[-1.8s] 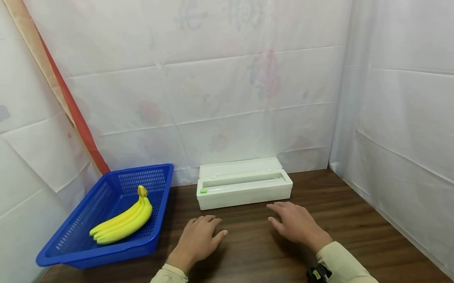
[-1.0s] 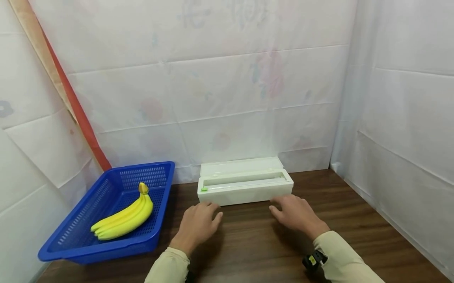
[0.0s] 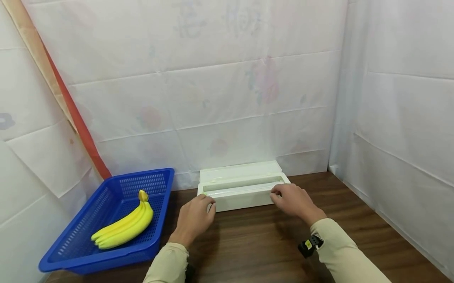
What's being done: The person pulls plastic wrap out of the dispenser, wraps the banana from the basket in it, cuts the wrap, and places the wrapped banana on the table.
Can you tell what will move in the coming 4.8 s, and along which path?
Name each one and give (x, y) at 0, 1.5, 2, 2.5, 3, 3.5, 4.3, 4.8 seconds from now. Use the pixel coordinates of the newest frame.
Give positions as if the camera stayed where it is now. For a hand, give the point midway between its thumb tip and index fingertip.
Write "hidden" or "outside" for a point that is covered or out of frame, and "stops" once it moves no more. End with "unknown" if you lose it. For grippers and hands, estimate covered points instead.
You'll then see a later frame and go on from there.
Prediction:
left hand: (208, 206) (204, 198) (206, 196) (206, 196) (207, 195) (205, 194) (205, 190) (206, 189)
right hand: (266, 195) (271, 187) (270, 187) (272, 190) (272, 186) (273, 185) (271, 181) (270, 179)

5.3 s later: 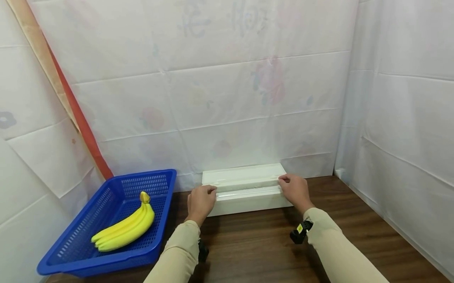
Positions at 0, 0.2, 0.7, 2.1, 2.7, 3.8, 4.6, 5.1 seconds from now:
clear plastic wrap: (247, 190) (247, 189) (248, 188) (247, 186) (247, 185) (247, 182) stops
left hand: (210, 189) (210, 189) (211, 188) (210, 182) (206, 177) (204, 172) (201, 170) (201, 168)
right hand: (274, 180) (274, 180) (274, 178) (275, 175) (274, 174) (275, 168) (275, 165) (275, 163)

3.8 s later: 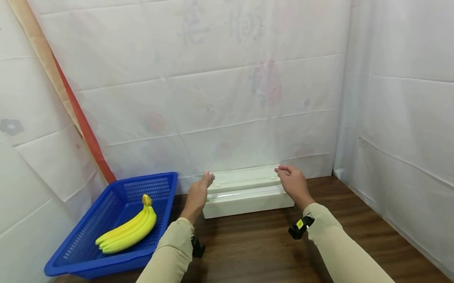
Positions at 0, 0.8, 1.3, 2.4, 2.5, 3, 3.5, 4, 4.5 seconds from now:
clear plastic wrap: (246, 183) (245, 182) (246, 182) (245, 179) (245, 179) (246, 178) (246, 176) (245, 174) (245, 171)
left hand: (204, 174) (202, 172) (201, 170) (199, 165) (199, 164) (199, 162) (198, 159) (198, 156) (196, 154)
right hand: (273, 169) (273, 166) (273, 164) (273, 160) (273, 159) (274, 158) (275, 156) (275, 152) (275, 146)

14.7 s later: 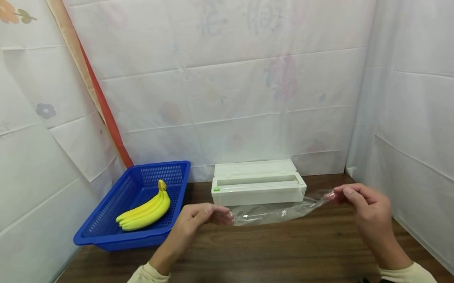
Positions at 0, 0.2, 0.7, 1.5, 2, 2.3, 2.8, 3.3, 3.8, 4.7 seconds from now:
clear plastic wrap: (270, 204) (269, 209) (266, 221) (267, 231) (268, 234) (268, 237) stops
left hand: (215, 210) (218, 221) (221, 244) (223, 269) (222, 282) outside outside outside (212, 250) (212, 209)
right hand: (336, 190) (336, 200) (332, 225) (333, 254) (334, 268) (332, 282) outside outside (324, 275) (298, 199)

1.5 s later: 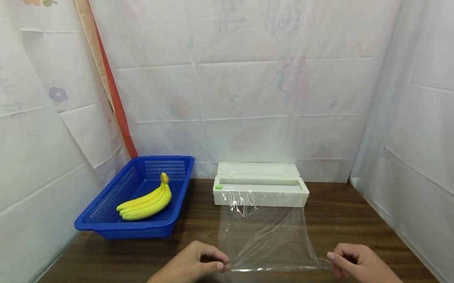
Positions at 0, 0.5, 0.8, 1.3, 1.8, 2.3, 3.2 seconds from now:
clear plastic wrap: (267, 233) (267, 237) (266, 240) stops
left hand: (220, 268) (217, 281) outside outside outside (209, 248) (212, 206)
right hand: (331, 263) (331, 277) outside outside outside outside (300, 204)

